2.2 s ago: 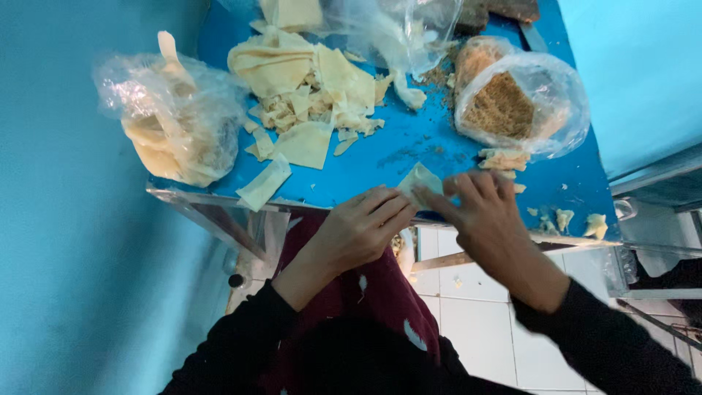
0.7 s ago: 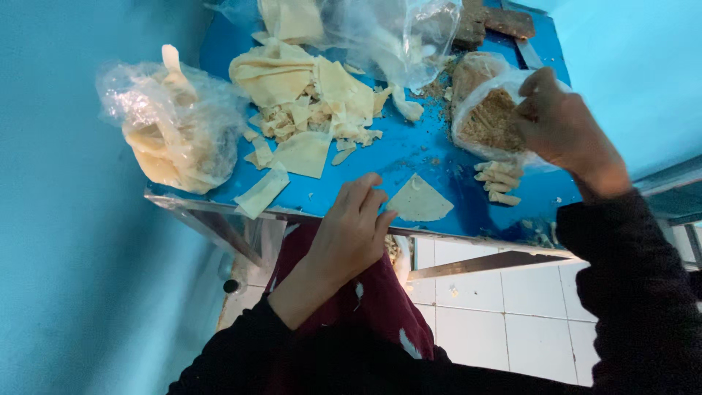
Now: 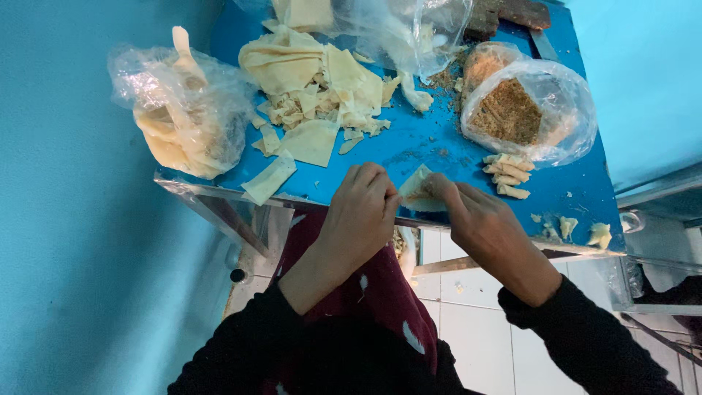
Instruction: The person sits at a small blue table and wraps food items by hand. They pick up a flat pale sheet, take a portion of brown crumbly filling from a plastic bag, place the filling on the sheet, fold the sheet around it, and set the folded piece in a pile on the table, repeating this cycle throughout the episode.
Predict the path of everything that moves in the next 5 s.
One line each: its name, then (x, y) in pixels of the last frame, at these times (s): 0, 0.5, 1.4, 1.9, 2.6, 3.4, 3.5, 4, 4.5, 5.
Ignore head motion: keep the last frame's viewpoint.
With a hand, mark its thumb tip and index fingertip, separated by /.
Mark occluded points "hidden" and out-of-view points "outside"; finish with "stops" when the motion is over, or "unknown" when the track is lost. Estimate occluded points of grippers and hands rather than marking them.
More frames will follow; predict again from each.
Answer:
pale fan-shaped pastry wrapper: (420, 190) (438, 194) (440, 186) (441, 180) (438, 186) (446, 192) (445, 189) (452, 178) (531, 169) hidden
pale four-sided pastry wrapper: (269, 180) (269, 180) (269, 180) (269, 180) (269, 180) (269, 180) (269, 180) (267, 164) (266, 145) (439, 204)
left hand: (397, 200)/(388, 196) (425, 200)/(413, 197) (423, 211)/(426, 204) (425, 202)/(429, 195) (427, 175)/(425, 174) (421, 214)/(424, 202) (420, 218)/(418, 206) (354, 165)/(341, 145) (301, 143)/(293, 141) (455, 192)/(453, 186)
right hand: (457, 209)/(436, 175) (475, 201)/(472, 168) (459, 223)/(457, 179) (452, 186)/(443, 144) (451, 187)/(445, 143) (464, 204)/(467, 171) (471, 211)/(466, 183) (476, 193)/(484, 141) (537, 192)/(564, 157) (470, 225)/(505, 170)

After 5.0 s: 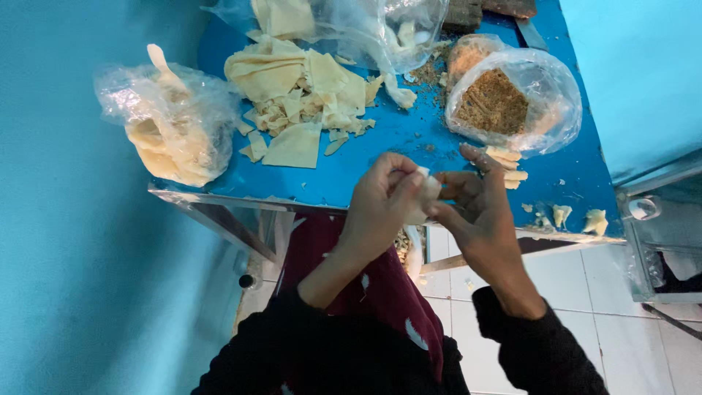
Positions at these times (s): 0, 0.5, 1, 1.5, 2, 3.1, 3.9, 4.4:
pale four-sided pastry wrapper: (422, 195) (412, 194) (394, 192) (401, 189) stops
left hand: (417, 178)/(416, 172) (418, 160)/(424, 138) (366, 214)/(382, 193) (385, 214)/(392, 195) (368, 217)/(382, 199) (359, 203)/(371, 185) (359, 192)/(355, 173) (370, 194)/(359, 183)
right hand: (433, 209)/(464, 153) (429, 204)/(453, 163) (581, 225)/(563, 199) (609, 270)/(590, 229) (464, 205)/(422, 180) (487, 100)/(481, 71) (482, 93)/(485, 60) (391, 184)/(394, 153)

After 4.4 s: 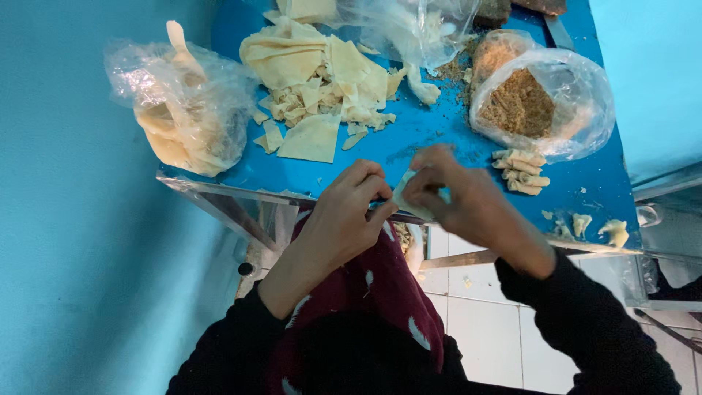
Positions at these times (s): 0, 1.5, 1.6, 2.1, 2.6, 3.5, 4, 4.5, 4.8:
pale four-sided pastry wrapper: (414, 194) (423, 196) (422, 196) (425, 197) (425, 196) (427, 198) (427, 189) (433, 194) (435, 189)
left hand: (395, 209)/(384, 197) (404, 231)/(425, 206) (403, 229)/(423, 203) (407, 226)/(429, 212) (425, 216)/(432, 213) (417, 199)/(423, 200) (419, 213)/(420, 207) (421, 189)/(419, 187) (414, 210)/(419, 198)
right hand: (416, 199)/(422, 166) (443, 211)/(447, 170) (443, 211)/(447, 174) (449, 237)/(447, 192) (445, 212)/(440, 180) (436, 202)/(428, 163) (447, 210)/(450, 182) (450, 197)/(442, 163) (447, 199)/(447, 167)

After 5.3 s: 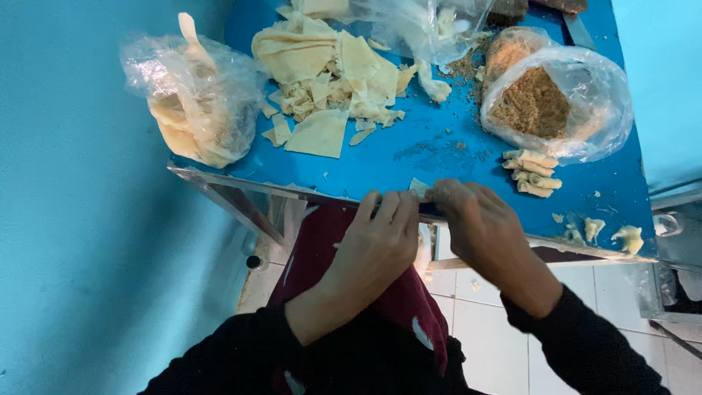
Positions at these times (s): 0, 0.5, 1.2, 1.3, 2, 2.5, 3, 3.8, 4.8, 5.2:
pale four-sided pastry wrapper: (421, 191) (415, 175) (532, 156) hidden hidden hidden hidden hidden hidden hidden
pale wedge-shaped pastry wrapper: (319, 134) (329, 124) (346, 107) (384, 133) (441, 202) (438, 176) (428, 177) (440, 184) (423, 182) (425, 196)
left hand: (408, 227)/(401, 206) (365, 159)/(350, 126) (325, 130)/(314, 123) (363, 138)/(363, 123) (423, 202)/(427, 199) (421, 196)/(425, 179) (427, 210)/(416, 191) (413, 196)/(413, 175) (382, 184)/(393, 166) (415, 204)/(417, 199)
right hand: (441, 204)/(441, 185) (459, 194)/(431, 131) (556, 155)/(563, 118) (561, 159)/(573, 117) (454, 202)/(475, 147) (452, 197)/(497, 142) (438, 199)/(467, 154) (448, 189)/(466, 125) (435, 179)/(456, 108) (432, 200)/(461, 139)

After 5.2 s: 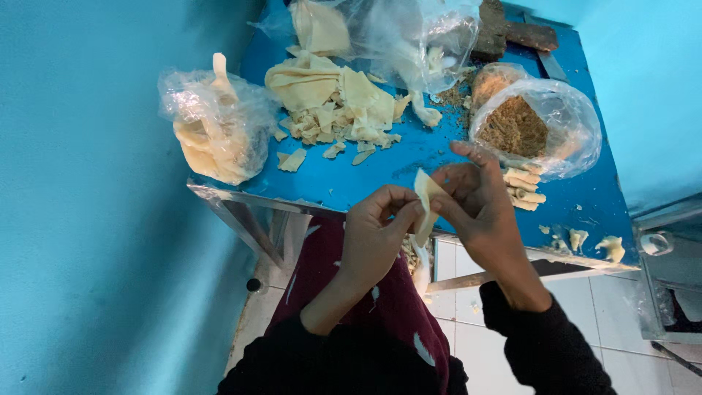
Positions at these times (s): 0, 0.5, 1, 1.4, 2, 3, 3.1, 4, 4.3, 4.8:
pale wedge-shaped pastry wrapper: (426, 204) (447, 200) (429, 200) (432, 205) (432, 205) (432, 205) (432, 205) (424, 207) stops
pale narrow pastry wrapper: hidden (403, 200) (320, 152) stops
left hand: (418, 205)/(419, 202) (394, 186)/(393, 187) (398, 207)/(409, 185) (400, 223)/(409, 209) (411, 226)/(424, 210) (392, 229)/(417, 211) (393, 230)/(413, 212) (383, 233)/(397, 215) (387, 236)/(401, 219) (389, 234)/(397, 217)
right hand: (433, 202)/(457, 146) (469, 204)/(478, 174) (454, 217)/(457, 184) (647, 285)/(620, 246) (652, 293)/(616, 260) (578, 250)/(542, 222) (519, 227)/(474, 200) (484, 220)/(437, 216) (449, 209)/(408, 194) (465, 218)/(415, 206)

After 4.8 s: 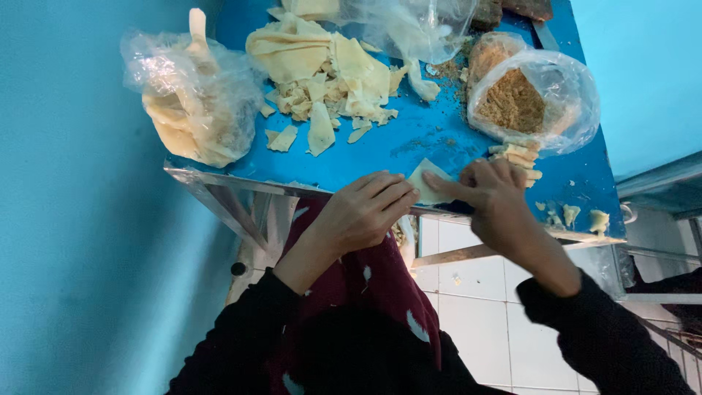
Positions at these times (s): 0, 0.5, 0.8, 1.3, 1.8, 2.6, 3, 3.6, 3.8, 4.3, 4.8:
pale wedge-shaped pastry wrapper: (431, 183) (433, 177) (433, 177) (433, 177) (433, 177) (433, 177) (433, 177) (433, 177) (433, 177) (445, 184) (446, 184)
left hand: (405, 211)/(414, 194) (404, 207)/(414, 189) (399, 204)/(413, 189) (403, 196)/(416, 179) (409, 187)/(419, 173) (411, 190)/(421, 174) (418, 184)/(405, 169) (418, 184)/(409, 178) (419, 184)/(412, 181) (442, 185)/(431, 185) (442, 207)/(453, 191)
right hand: (480, 193)/(429, 181) (475, 187)/(439, 163) (541, 144)/(514, 137) (528, 96)/(518, 73) (520, 99)/(527, 73) (497, 104)/(502, 72) (515, 105)/(513, 76) (441, 182)/(444, 153) (464, 189)/(451, 159) (489, 187)/(494, 152) (490, 187)/(491, 148)

